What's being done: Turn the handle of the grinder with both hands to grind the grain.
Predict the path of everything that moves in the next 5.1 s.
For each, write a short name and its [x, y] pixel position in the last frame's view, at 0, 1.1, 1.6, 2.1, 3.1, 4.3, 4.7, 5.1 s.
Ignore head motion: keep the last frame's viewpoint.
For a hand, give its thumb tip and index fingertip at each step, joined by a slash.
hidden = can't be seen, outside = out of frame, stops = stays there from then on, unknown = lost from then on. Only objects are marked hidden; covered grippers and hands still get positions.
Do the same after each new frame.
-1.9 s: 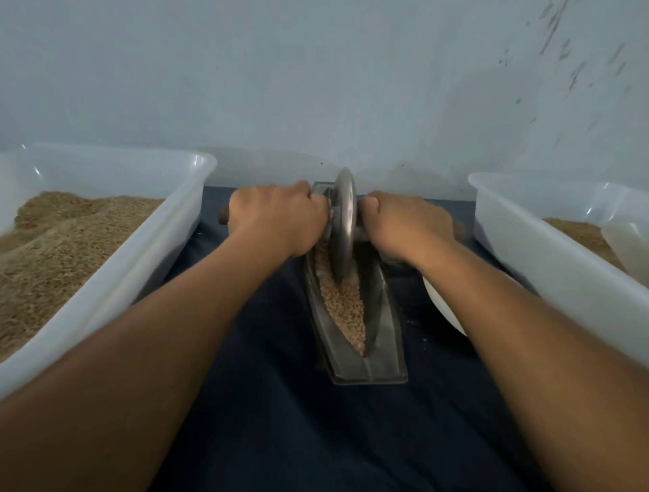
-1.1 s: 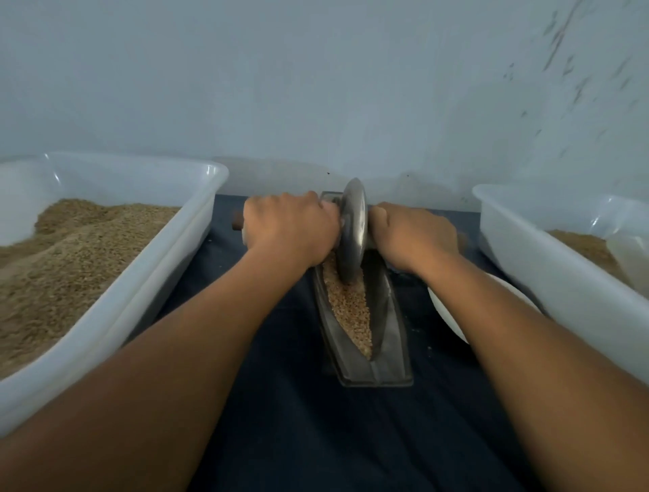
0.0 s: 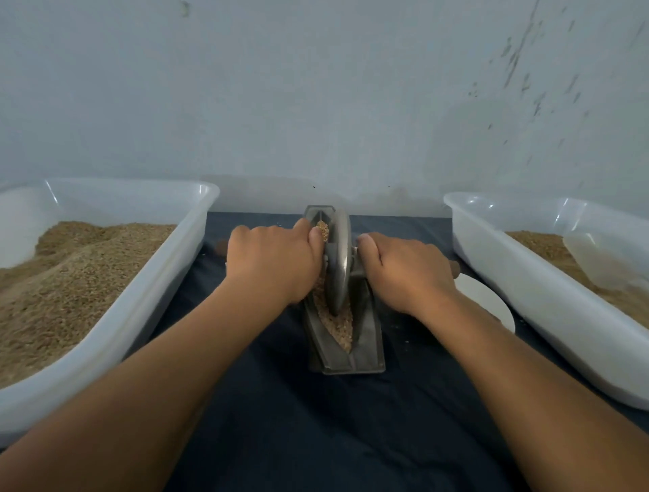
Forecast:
metal grinding wheel with axle handles: [339, 263] [336, 229] [334, 253] [330, 269] [331, 267] [331, 233] [335, 239] [337, 254]
left hand: [313, 227]/[298, 243] [310, 198]/[298, 218] [306, 219]/[290, 245] [301, 235]/[287, 265] [300, 238]/[290, 262] [301, 205]/[295, 212] [305, 207]/[295, 217] [309, 226]/[299, 235]
right hand: [367, 232]/[371, 260] [358, 207]/[358, 233] [363, 225]/[370, 256] [361, 233]/[374, 263] [361, 234]/[373, 268] [353, 207]/[355, 227] [361, 215]/[365, 235] [367, 228]/[369, 253]

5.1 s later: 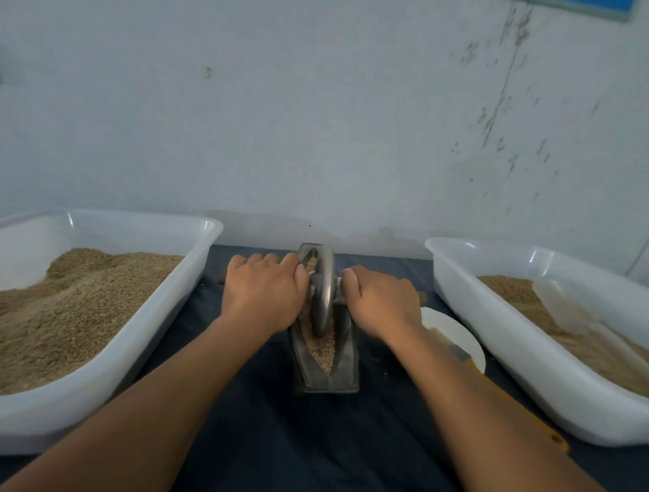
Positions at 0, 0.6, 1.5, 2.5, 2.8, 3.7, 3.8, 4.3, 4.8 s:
metal grinding wheel with axle handles: [323, 289] [317, 300] [320, 279] [324, 296] [325, 300] [322, 279] [322, 275] [321, 260] [323, 269]
left hand: [299, 263]/[291, 271] [291, 277]/[284, 294] [298, 246]/[291, 261] [301, 262]/[282, 284] [304, 269]/[278, 292] [298, 250]/[288, 266] [300, 246]/[289, 259] [299, 234]/[289, 244] [298, 241]/[286, 258]
right hand: [351, 267]/[353, 289] [342, 280]/[346, 295] [343, 252]/[343, 278] [350, 269]/[359, 302] [352, 273]/[366, 307] [350, 254]/[352, 278] [348, 251]/[351, 274] [343, 238]/[348, 258] [348, 247]/[352, 272]

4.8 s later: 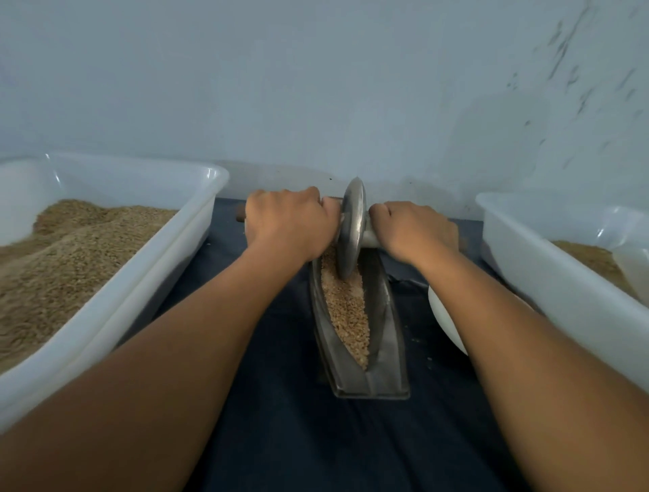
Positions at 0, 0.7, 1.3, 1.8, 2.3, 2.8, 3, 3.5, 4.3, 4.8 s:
metal grinding wheel with axle handles: [352, 228] [356, 263] [366, 268] [360, 273] [353, 250] [353, 226] [356, 220] [346, 223] [357, 252] [362, 269]
left hand: [323, 194]/[307, 215] [325, 223]/[305, 243] [331, 221]/[307, 228] [327, 226]/[302, 247] [321, 211]/[302, 229] [327, 190]/[311, 195] [329, 184]/[314, 186] [319, 193]/[302, 211] [329, 214]/[303, 234] [336, 226]/[301, 248]
right hand: [383, 202]/[386, 233] [400, 230]/[407, 267] [418, 226]/[429, 268] [405, 231]/[412, 277] [389, 217]/[393, 247] [377, 199]/[376, 218] [370, 201]/[374, 215] [364, 197]/[378, 212] [393, 224]/[397, 263] [408, 239]/[415, 283]

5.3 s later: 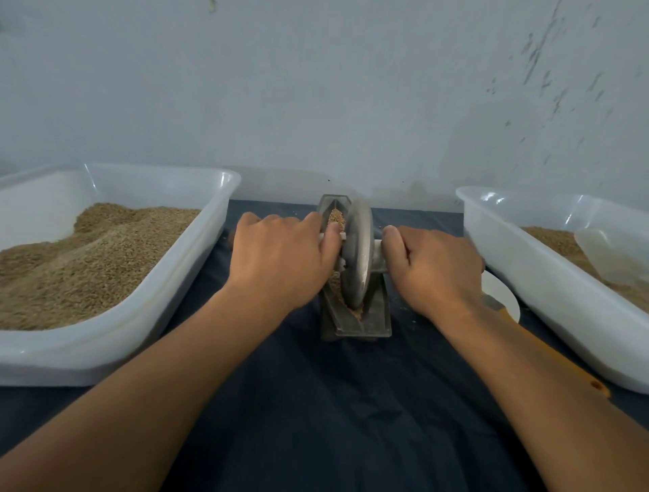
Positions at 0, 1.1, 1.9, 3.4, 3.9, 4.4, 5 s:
metal grinding wheel with axle handles: [358, 254] [357, 252] [346, 225] [355, 250] [352, 242] [351, 231] [352, 244]
left hand: [334, 219]/[307, 243] [330, 218]/[302, 236] [320, 195]/[308, 208] [332, 219]/[315, 228] [340, 212]/[314, 201] [335, 199]/[308, 188] [337, 214]/[309, 207]
right hand: [399, 225]/[409, 267] [399, 223]/[408, 264] [373, 199]/[374, 216] [391, 221]/[400, 258] [385, 212]/[393, 251] [384, 200]/[390, 239] [385, 209]/[395, 251]

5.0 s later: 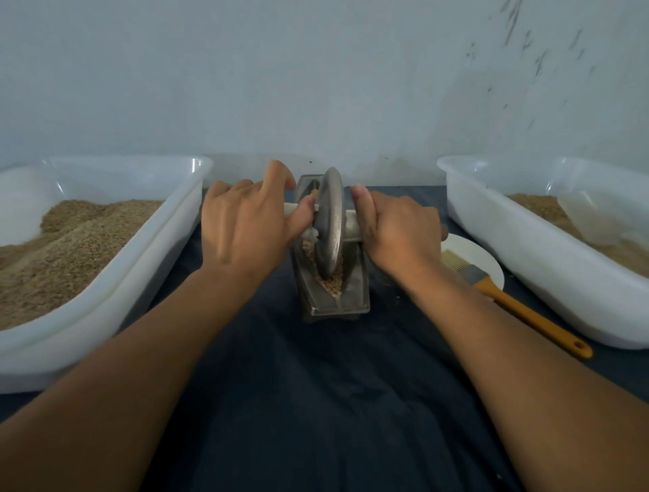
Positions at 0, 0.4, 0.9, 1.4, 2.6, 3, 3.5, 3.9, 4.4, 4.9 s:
metal grinding wheel with axle handles: [330, 223] [339, 218] [335, 220] [335, 231] [327, 199] [328, 201] [333, 217] [335, 226] [333, 225] [327, 212]
left hand: [310, 193]/[282, 188] [317, 189]/[291, 184] [290, 183]/[280, 177] [287, 192]/[274, 201] [294, 171]/[281, 191] [296, 174]/[282, 195] [299, 187]/[283, 198] [302, 194]/[288, 197] [300, 194]/[288, 198] [295, 183]/[282, 187]
right hand: [361, 184]/[375, 227] [373, 174]/[390, 222] [373, 176]/[387, 228] [372, 188]/[383, 237] [347, 174]/[357, 195] [351, 176]/[360, 201] [366, 189]/[373, 224] [372, 198]/[380, 230] [369, 198]/[378, 230] [360, 184]/[370, 215]

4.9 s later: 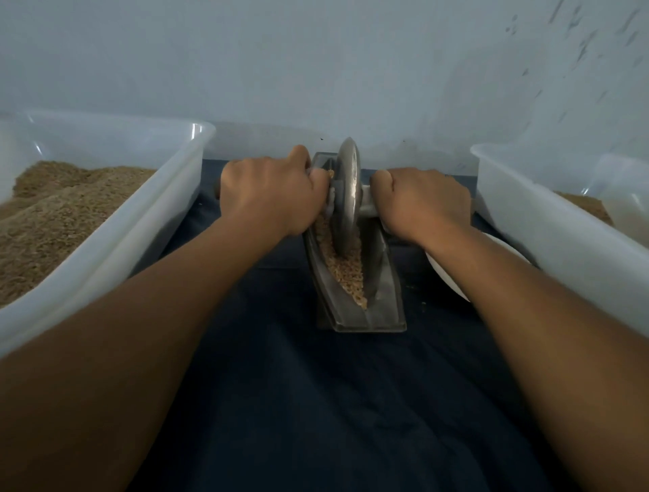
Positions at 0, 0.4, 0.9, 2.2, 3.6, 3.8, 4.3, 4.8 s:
metal grinding wheel with axle handles: [347, 197] [347, 184] [347, 195] [354, 210] [355, 200] [354, 205] [358, 215] [355, 213]
left hand: [313, 160]/[296, 164] [314, 149]/[297, 162] [311, 161]/[292, 181] [319, 173]/[299, 185] [322, 165]/[301, 178] [323, 170]/[299, 182] [328, 179]/[319, 177] [329, 173]/[325, 171]
right hand: [388, 166]/[396, 204] [376, 156]/[386, 187] [387, 165]/[394, 203] [396, 178]/[386, 193] [391, 173]/[396, 203] [392, 176]/[393, 204] [406, 190]/[407, 221] [402, 189]/[403, 223]

